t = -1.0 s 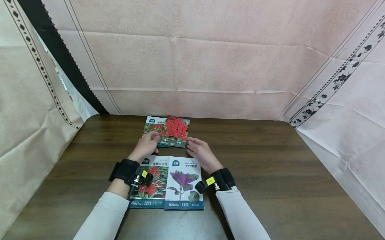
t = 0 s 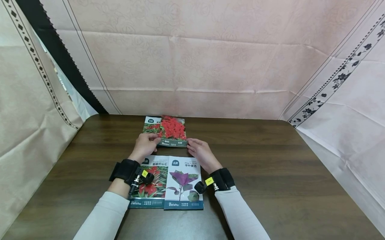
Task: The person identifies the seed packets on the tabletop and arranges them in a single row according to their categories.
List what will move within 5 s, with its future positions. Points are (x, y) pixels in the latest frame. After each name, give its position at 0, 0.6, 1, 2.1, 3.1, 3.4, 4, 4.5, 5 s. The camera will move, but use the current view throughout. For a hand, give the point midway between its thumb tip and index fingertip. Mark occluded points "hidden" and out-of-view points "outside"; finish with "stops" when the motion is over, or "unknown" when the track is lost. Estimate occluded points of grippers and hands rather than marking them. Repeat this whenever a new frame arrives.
red salvia seed packet: (173, 131) (171, 131) (172, 128) (181, 126) (188, 135) (186, 136) (179, 143) (177, 147) (177, 154)
left hand: (158, 137) (158, 139) (159, 140) (163, 140) (170, 146) (169, 137) (161, 125) (161, 127) (165, 132)
right hand: (188, 140) (187, 141) (187, 141) (192, 135) (199, 131) (197, 132) (191, 137) (188, 139) (192, 134)

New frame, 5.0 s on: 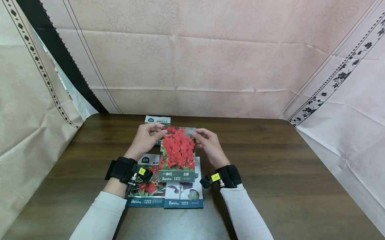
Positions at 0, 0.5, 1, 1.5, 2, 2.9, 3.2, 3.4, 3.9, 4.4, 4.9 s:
red salvia seed packet: (177, 153) (182, 158) (185, 159) (198, 160) (208, 164) (213, 176) (214, 177) stops
left hand: (165, 131) (170, 135) stops
right hand: (192, 133) (195, 133) (198, 133) (207, 134) (217, 140) (218, 151) (219, 153) (220, 154) (222, 154) (220, 155) (224, 148)

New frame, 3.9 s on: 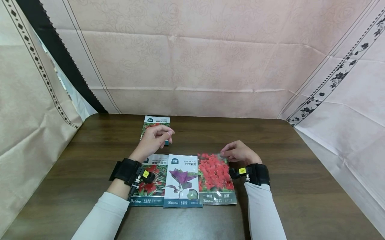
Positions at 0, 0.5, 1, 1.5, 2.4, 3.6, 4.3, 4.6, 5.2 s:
left hand: (170, 133) (170, 133) (169, 133) (156, 130) (138, 130) (138, 133) (141, 136) stops
right hand: (221, 153) (220, 154) (223, 148) (218, 142) (198, 142) (159, 148) unknown

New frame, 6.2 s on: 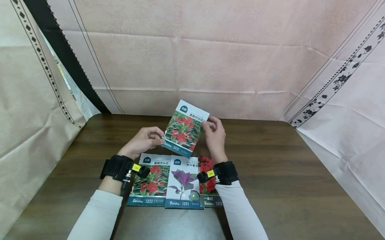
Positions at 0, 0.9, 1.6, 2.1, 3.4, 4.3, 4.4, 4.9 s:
red balsam seed packet with white top: (185, 129) (185, 141) (181, 151) (184, 156) (224, 165) (247, 178) stops
left hand: (163, 139) (166, 135) (165, 134) (169, 136) (192, 145) stops
right hand: (204, 119) (200, 124) (193, 129) (215, 135) (234, 139) (251, 155) stops

